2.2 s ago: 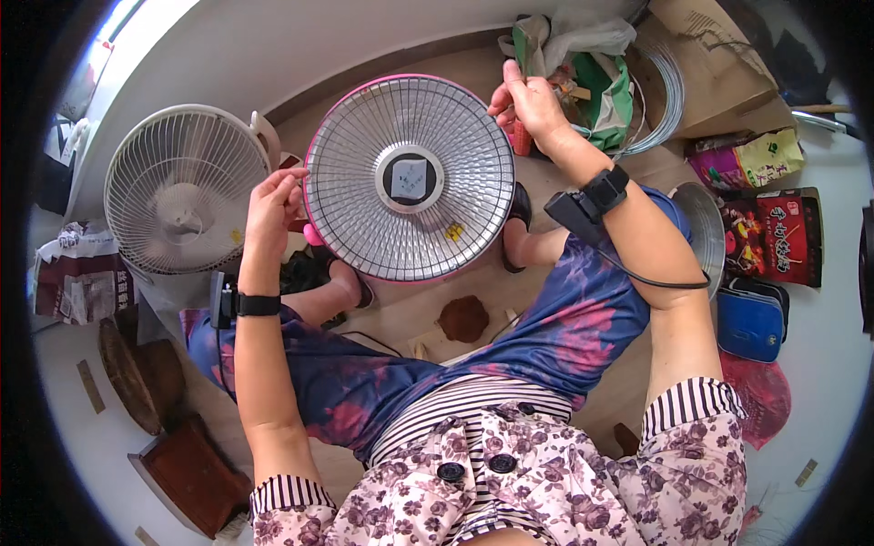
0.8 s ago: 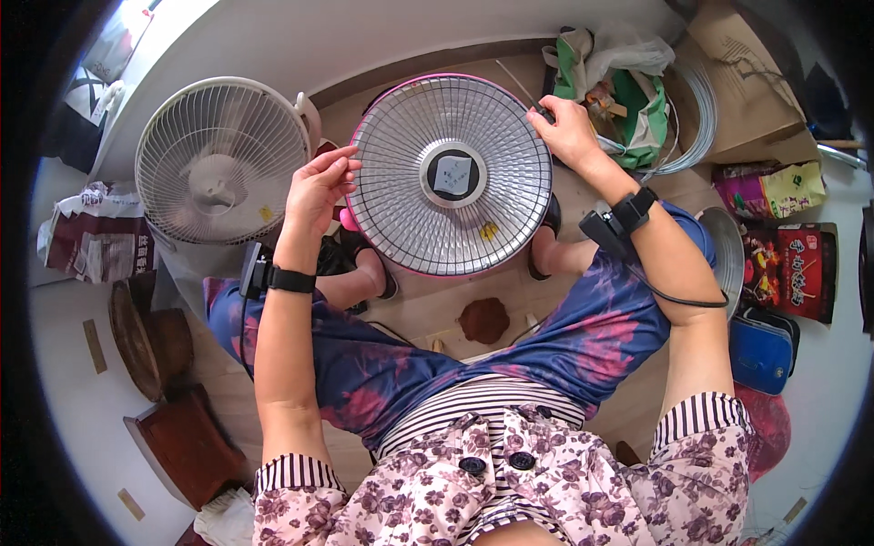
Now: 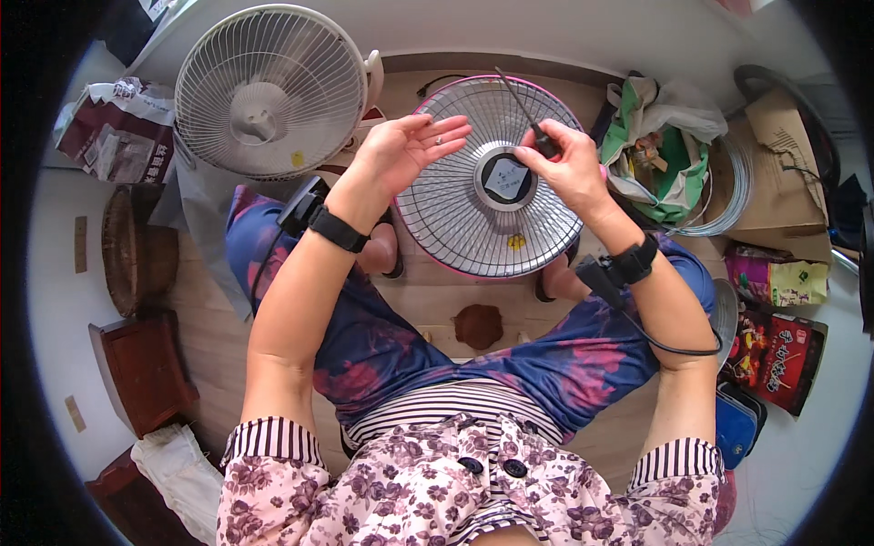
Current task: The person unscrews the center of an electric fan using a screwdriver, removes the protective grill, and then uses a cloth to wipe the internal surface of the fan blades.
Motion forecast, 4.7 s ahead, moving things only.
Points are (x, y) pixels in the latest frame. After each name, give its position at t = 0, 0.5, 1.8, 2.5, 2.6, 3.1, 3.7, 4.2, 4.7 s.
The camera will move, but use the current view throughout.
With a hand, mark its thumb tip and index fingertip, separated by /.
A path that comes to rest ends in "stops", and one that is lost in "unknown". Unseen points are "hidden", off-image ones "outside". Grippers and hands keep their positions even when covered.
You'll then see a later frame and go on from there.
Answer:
screwdriver with red and black handle: (544, 141) (493, 115) (483, 89) (542, 98) (544, 102) (544, 98) (516, 120) (522, 123) (517, 138)
small metal clip with screw: (440, 139) hidden hidden hidden hidden hidden (492, 129) hidden hidden
left hand: (425, 110)/(445, 118) (467, 110)/(485, 112) (443, 112)/(449, 110) (475, 128)/(480, 118) (478, 126)/(481, 118) (466, 110)/(470, 113) (485, 119)/(487, 122) (454, 125)/(463, 107) (440, 98)/(444, 100)
right hand: (520, 147)/(527, 143) (473, 128)/(483, 114) (472, 101)/(491, 107) (520, 100)/(523, 110) (524, 100)/(526, 112) (519, 97)/(524, 109) (502, 125)/(508, 134) (506, 127)/(515, 139) (500, 144)/(508, 154)

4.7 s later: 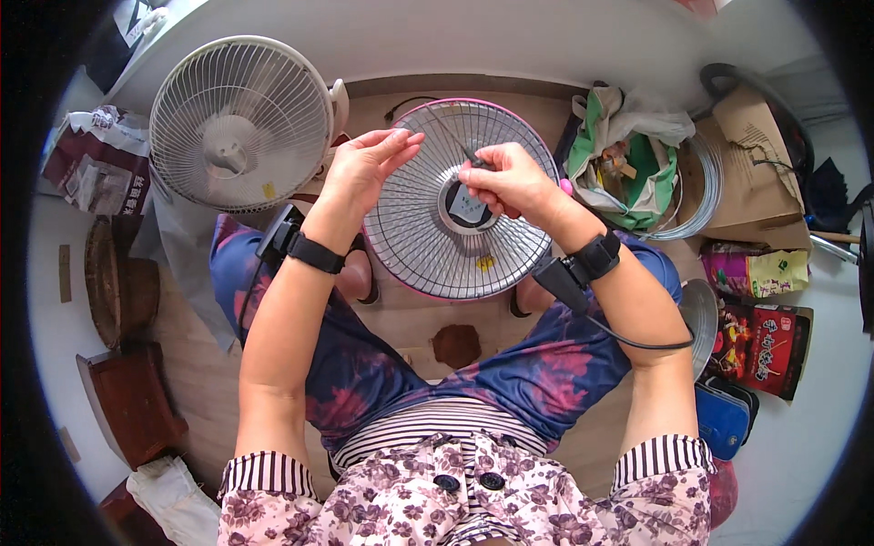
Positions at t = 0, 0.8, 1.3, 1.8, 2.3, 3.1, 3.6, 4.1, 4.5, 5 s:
screwdriver with red and black handle: (478, 162) (480, 149) (480, 140) (477, 144) stops
left hand: (401, 127)/(406, 129) (424, 139)/(429, 141) (433, 147)/(437, 141) (440, 152)/(445, 145) stops
right hand: (462, 170)/(470, 180) (461, 152)/(466, 160) (456, 137)/(463, 150) (460, 147)/(460, 149) (460, 148)/(465, 156) (458, 149)/(465, 156) (459, 150)/(463, 158) (459, 152)/(464, 164) stops

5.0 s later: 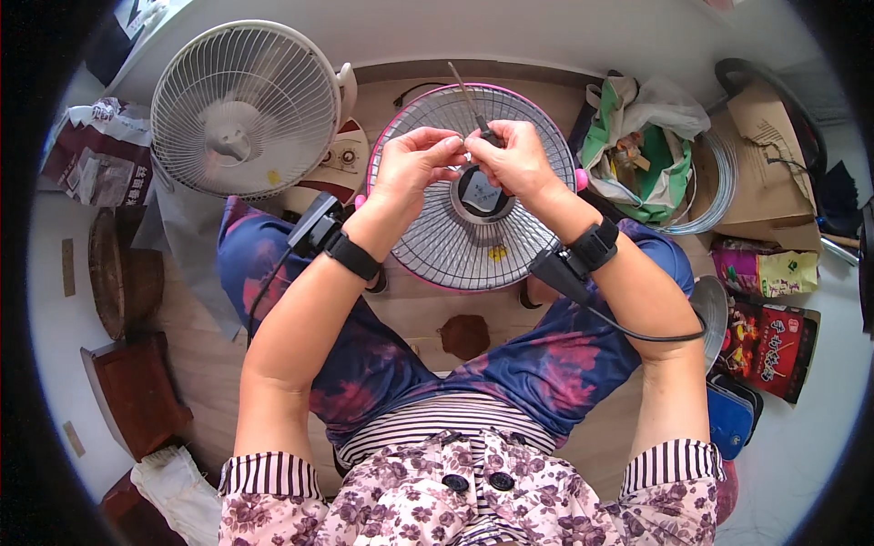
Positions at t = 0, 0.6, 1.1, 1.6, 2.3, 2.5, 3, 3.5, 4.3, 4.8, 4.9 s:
screwdriver with red and black handle: (489, 136) (485, 135) (484, 140) (481, 142) (480, 139) (484, 131) (467, 167) (457, 166) (459, 164) (452, 166) (450, 164)
small metal clip with screw: (464, 146) (461, 144) (457, 158) (459, 158) (458, 157) (447, 139) (428, 129) (410, 121) (412, 111) stops
left hand: (454, 136)/(458, 134) (451, 133)/(453, 132) (455, 138)/(457, 137) (455, 138)/(456, 138) (450, 139)/(451, 140) (438, 130)/(438, 131) (388, 114)/(390, 115) (396, 112)/(400, 112) (406, 108)/(408, 108) stops
right hand: (468, 135)/(476, 153) (467, 138)/(469, 147) (465, 142)/(468, 151) (464, 146)/(469, 154) (460, 142)/(465, 149) (471, 135)/(474, 149) (466, 173)/(462, 186) (456, 173)/(455, 189) (453, 171)/(452, 186) (443, 168)/(444, 178) (442, 164)/(443, 173)

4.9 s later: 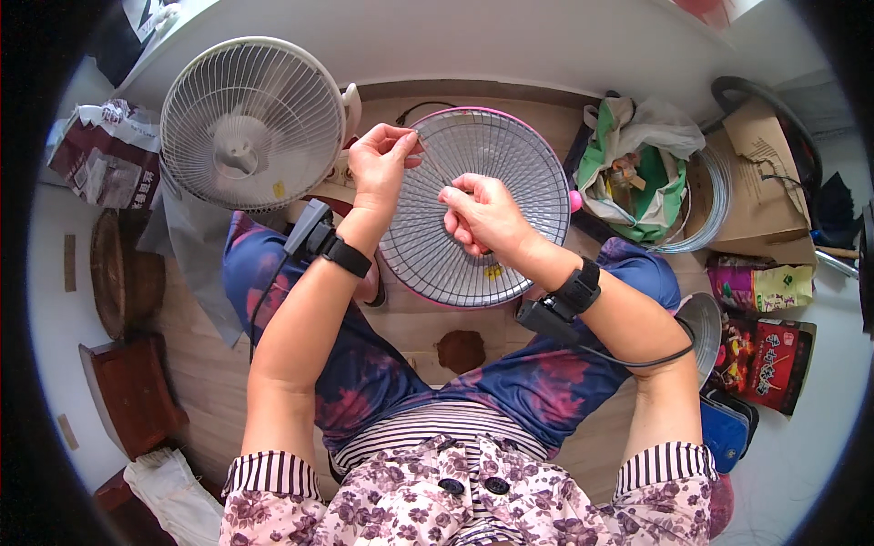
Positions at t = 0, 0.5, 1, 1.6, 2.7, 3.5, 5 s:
screwdriver with red and black handle: (451, 187) (465, 167) (498, 143) (508, 108) (511, 113) (510, 129) (538, 111)
small metal clip with screw: (415, 132) (426, 120) (445, 113) hidden hidden hidden hidden
left hand: (413, 129)/(414, 131) (420, 110)/(421, 113) (441, 106)/(441, 108) (450, 99)/(451, 103) (459, 104)/(451, 102) (459, 112)/(453, 107) (454, 92)/(454, 96)
right hand: (443, 187)/(443, 196) (461, 179)/(464, 150) (500, 147)/(496, 130) (505, 104)/(501, 94) (519, 97)/(515, 100) (496, 114)/(492, 112) (540, 97)/(536, 100)

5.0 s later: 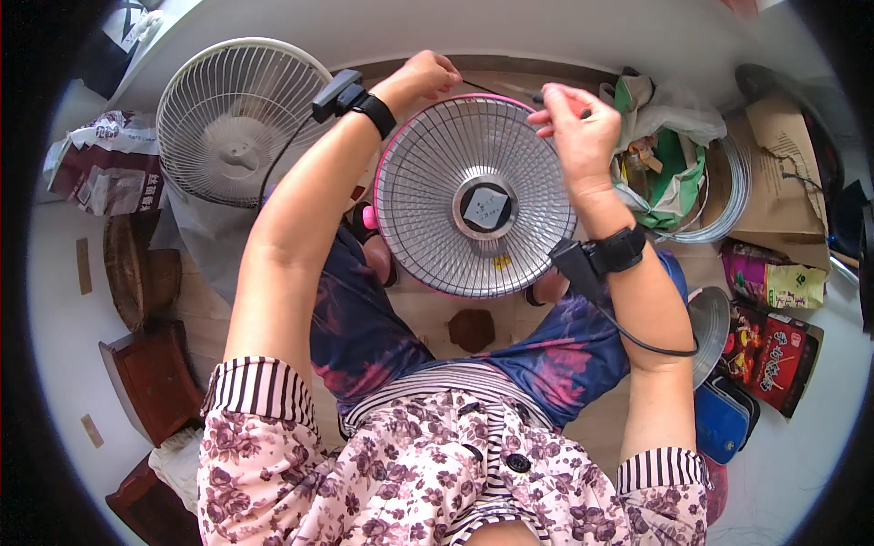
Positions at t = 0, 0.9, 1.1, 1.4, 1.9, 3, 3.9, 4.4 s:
round wire grille with center badge: (485, 206) (485, 206) (485, 206) (483, 200) (487, 204) (482, 198) (509, 139) (520, 110)
screwdriver with red and black handle: (546, 100) (544, 142) (525, 168) (534, 163) (543, 149) (556, 155) (622, 122) (623, 142)
left hand: (458, 73)/(458, 77) (393, 131)/(390, 121) (383, 153)/(379, 134) (385, 162)/(381, 140) (395, 163)/(371, 134) (416, 177)/(375, 154) (409, 164)/(363, 108) (362, 123)/(343, 87)
right hand: (548, 85)/(544, 87) (537, 148)/(544, 135) (527, 176)/(534, 159) (531, 174)/(537, 156) (539, 153)/(544, 141) (549, 171)/(555, 167) (594, 104)/(597, 115) (631, 95)/(637, 110)

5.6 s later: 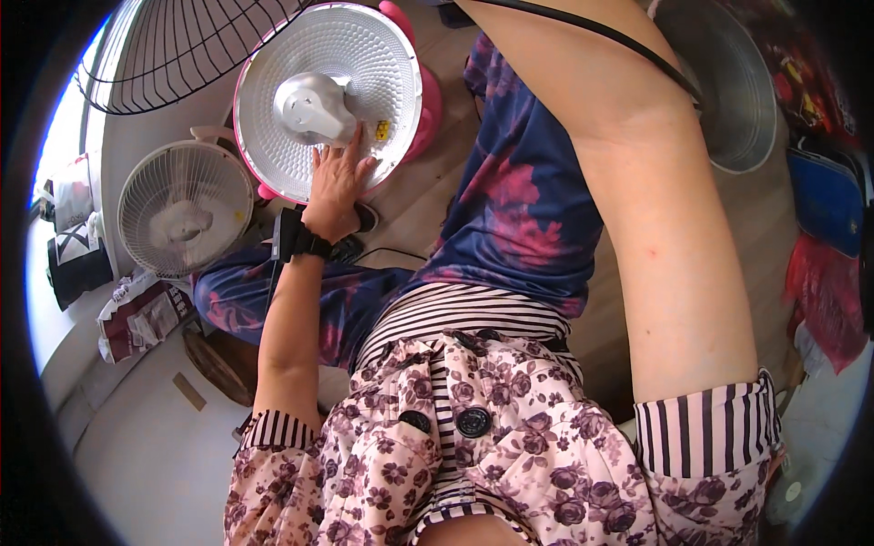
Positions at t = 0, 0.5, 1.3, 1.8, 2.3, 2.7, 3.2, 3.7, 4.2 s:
round wire grille with center badge: (184, 20) (187, 50) (218, 62) (229, 38) (234, 27) (237, 30) (251, 29) (269, 13) (336, 84)
left hand: (368, 165)/(365, 128) (359, 183)/(355, 149) (330, 121)/(319, 90) (330, 131)/(321, 103) (334, 136)/(317, 112) (337, 131)/(315, 108) (317, 138)/(311, 124) (211, 155)/(213, 157) (189, 141)/(194, 139)

